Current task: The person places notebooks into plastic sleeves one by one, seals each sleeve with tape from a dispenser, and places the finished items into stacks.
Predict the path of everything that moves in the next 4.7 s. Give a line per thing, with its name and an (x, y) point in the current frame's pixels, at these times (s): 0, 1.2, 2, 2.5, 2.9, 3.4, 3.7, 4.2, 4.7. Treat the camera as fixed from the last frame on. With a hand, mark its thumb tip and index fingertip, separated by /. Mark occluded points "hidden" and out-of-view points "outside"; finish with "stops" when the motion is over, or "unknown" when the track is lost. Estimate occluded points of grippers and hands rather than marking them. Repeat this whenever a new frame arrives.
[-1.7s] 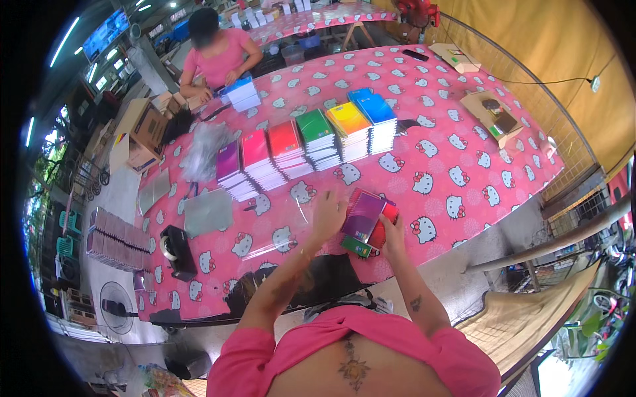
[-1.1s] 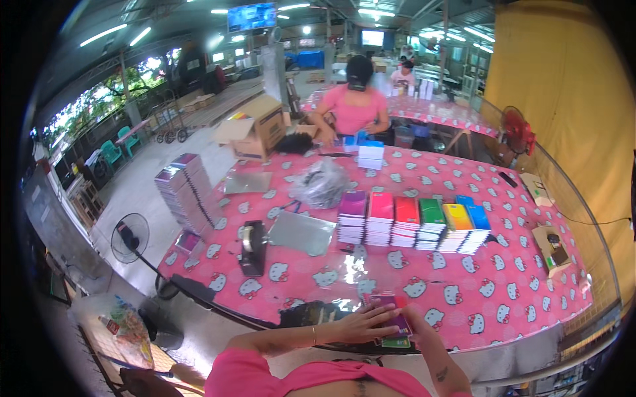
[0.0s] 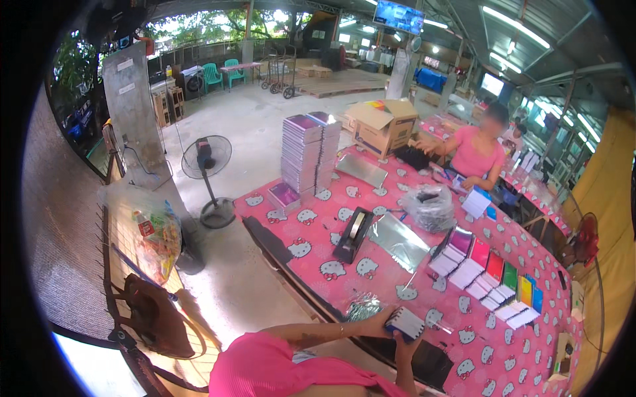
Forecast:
bundle of small spiral notebooks: (405, 325) (402, 332) (397, 323) (410, 326) (427, 309) (428, 313) (433, 321) stops
clear plastic wrapping sheet: (386, 304) (386, 304) (386, 304) (386, 304) (386, 304) (410, 305) (419, 311) (438, 313) (427, 319)
left hand: (397, 335)/(405, 306) (438, 322)/(444, 298) (413, 306)/(417, 289) (403, 338)/(408, 311) (425, 293)/(411, 295) (430, 298)/(411, 303) (436, 307)/(418, 307) (438, 305)/(415, 302) (380, 317)/(379, 311)
right hand: (396, 331)/(422, 319) (381, 335)/(404, 318) (381, 328)/(400, 317) (404, 339)/(424, 318) (425, 335)/(446, 320) (421, 348)/(446, 324) (422, 350)/(447, 326) (441, 330)/(441, 327) (457, 354)/(458, 351)

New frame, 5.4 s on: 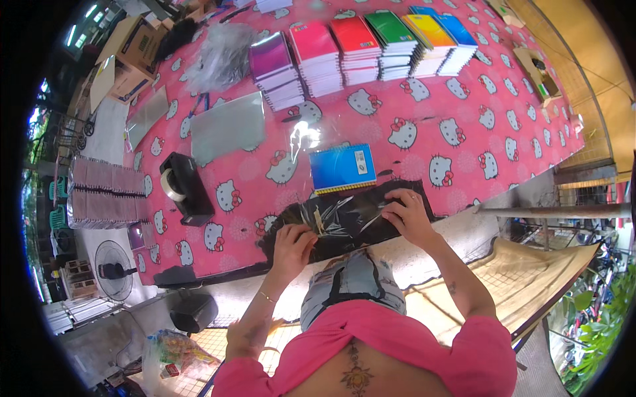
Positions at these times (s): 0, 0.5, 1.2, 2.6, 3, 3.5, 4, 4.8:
clear plastic wrapping sheet: (340, 181) (331, 160) (340, 156) (339, 164) (346, 166) (343, 171) (340, 171) (346, 167)
left hand: (313, 240)/(311, 231) (294, 174)/(296, 177) (326, 121)/(321, 110) (340, 175)/(339, 163) (327, 191)/(315, 179) (201, 200)/(189, 206) (198, 221)/(200, 222) (343, 173)/(323, 184)
right hand: (388, 215)/(389, 208) (338, 213)/(337, 189) (336, 207)/(334, 183) (351, 185)/(348, 161) (360, 182)/(352, 163) (363, 184)/(354, 166) (362, 185)/(356, 167) (360, 191)/(355, 176)

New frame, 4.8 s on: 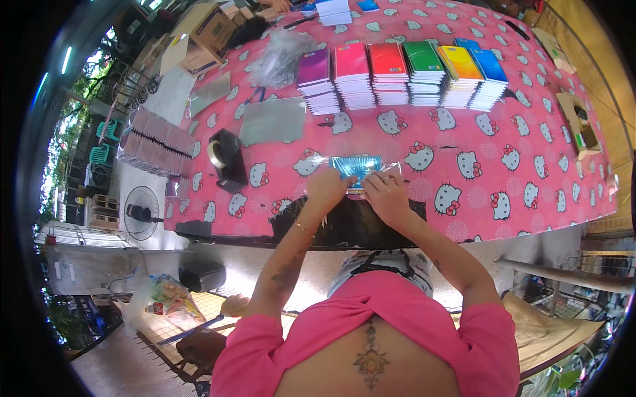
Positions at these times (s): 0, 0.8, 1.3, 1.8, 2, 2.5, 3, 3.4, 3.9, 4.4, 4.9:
left hand: (356, 178)/(338, 184) (328, 174)/(327, 161) (287, 132)/(277, 127) (227, 173)/(230, 174) (226, 186)/(228, 185) (265, 196)/(264, 194) (294, 202)/(293, 199) (303, 189)/(308, 182) (325, 161)/(330, 151) (343, 158)/(349, 154) (360, 161)/(366, 146)
right hand: (366, 197)/(364, 183) (376, 149)/(372, 160) (362, 134)/(360, 119) (307, 194)/(298, 179) (254, 314)/(225, 303) (232, 381)/(216, 379) (197, 389)/(184, 385) (262, 301)/(247, 292) (327, 173)/(331, 165) (377, 144)/(386, 122) (369, 198)/(362, 178)

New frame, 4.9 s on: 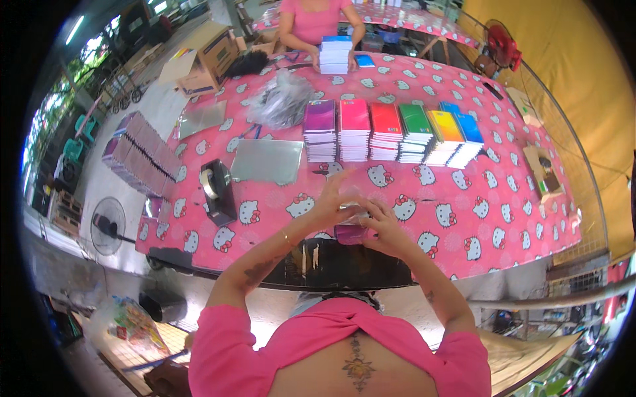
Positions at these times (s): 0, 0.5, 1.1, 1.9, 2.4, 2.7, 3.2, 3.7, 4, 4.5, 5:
bundle of small spiral notebooks: (351, 224) (352, 223) (352, 222) (349, 220) (354, 219) (351, 218) (347, 220) (365, 218) (356, 223) (347, 227) (343, 232)
clear plastic wrapping sheet: (351, 220) (353, 215) (351, 218) (349, 217) (355, 216) (351, 216) (347, 217) (367, 214) (356, 219) (349, 222) (343, 227)
left hand: (357, 208)/(365, 195) (348, 211)/(352, 201) (346, 218)/(345, 207) (213, 206)/(206, 206) (210, 222)/(208, 223) (325, 205)/(322, 200) (344, 200)/(344, 207) (365, 230)/(358, 197) (339, 235)/(329, 209) (223, 206)/(213, 203) (214, 217)/(214, 220)
right hand: (361, 242)/(357, 223) (360, 199)/(357, 183) (357, 220)/(357, 207) (357, 211)/(363, 192) (365, 209)/(371, 191) (362, 209)/(368, 190) (357, 212)/(365, 191) (361, 242)/(348, 245) (357, 233)/(362, 209) (367, 214)/(367, 206) (339, 232)/(340, 224)

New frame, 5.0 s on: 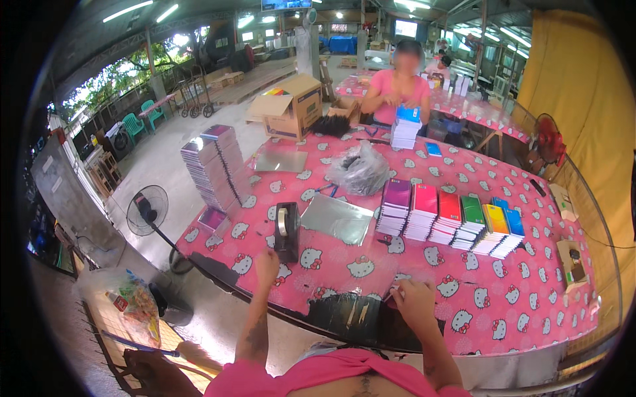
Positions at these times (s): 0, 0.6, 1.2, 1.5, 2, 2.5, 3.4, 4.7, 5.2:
bundle of small spiral notebooks: (399, 295) (404, 289) (408, 293) (408, 294) (406, 289) (408, 290) (415, 292) (407, 290) (399, 287)
clear plastic wrapping sheet: (399, 291) (408, 284) (410, 288) (410, 291) (407, 284) (409, 286) (417, 289) (407, 288) (399, 286)
left hand: (275, 251)/(273, 254) (380, 275)/(383, 271) (405, 282)/(411, 280) (408, 285)/(415, 279) (397, 274)/(399, 262) (402, 285)/(407, 274) (409, 282)/(406, 278) (305, 241)/(304, 238) (404, 275)/(394, 277)
right hand: (395, 294)/(398, 288) (395, 292)/(402, 281) (403, 314)/(414, 291) (401, 312)/(404, 290) (421, 274)/(420, 266) (413, 290)/(416, 270) (413, 290)/(422, 273) (417, 287)/(424, 275) (412, 287)/(419, 270)

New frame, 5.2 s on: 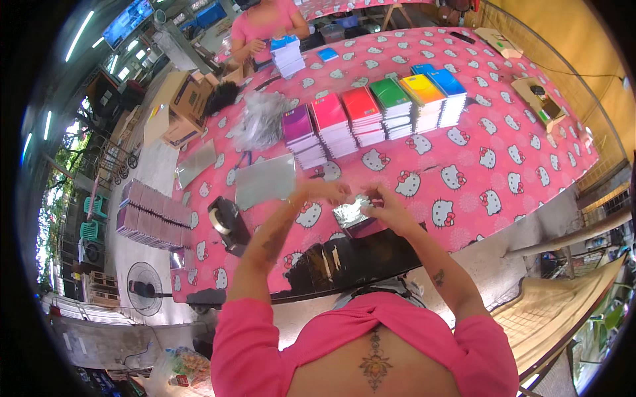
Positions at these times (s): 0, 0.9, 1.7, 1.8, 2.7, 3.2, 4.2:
bundle of small spiral notebooks: (354, 215) (175, 265) (173, 255) stops
clear plastic wrapping sheet: (353, 213) (175, 265) (173, 255) stops
stack of clear plastic sleeves: (265, 181) (265, 181) (265, 181) (265, 181) (270, 182) (299, 181) (352, 226)
left hand: (353, 199)/(348, 204) (174, 268)/(177, 271) (198, 255)/(195, 253) (198, 252)/(195, 249) (271, 159)/(270, 149) (269, 175)/(273, 175) (355, 228)/(360, 230)
right hand: (363, 211)/(362, 187) (314, 274)/(308, 266) (320, 268)/(313, 263) (320, 267)/(314, 262) (331, 268)/(326, 262) (348, 216)/(358, 188) (372, 226)/(369, 224)

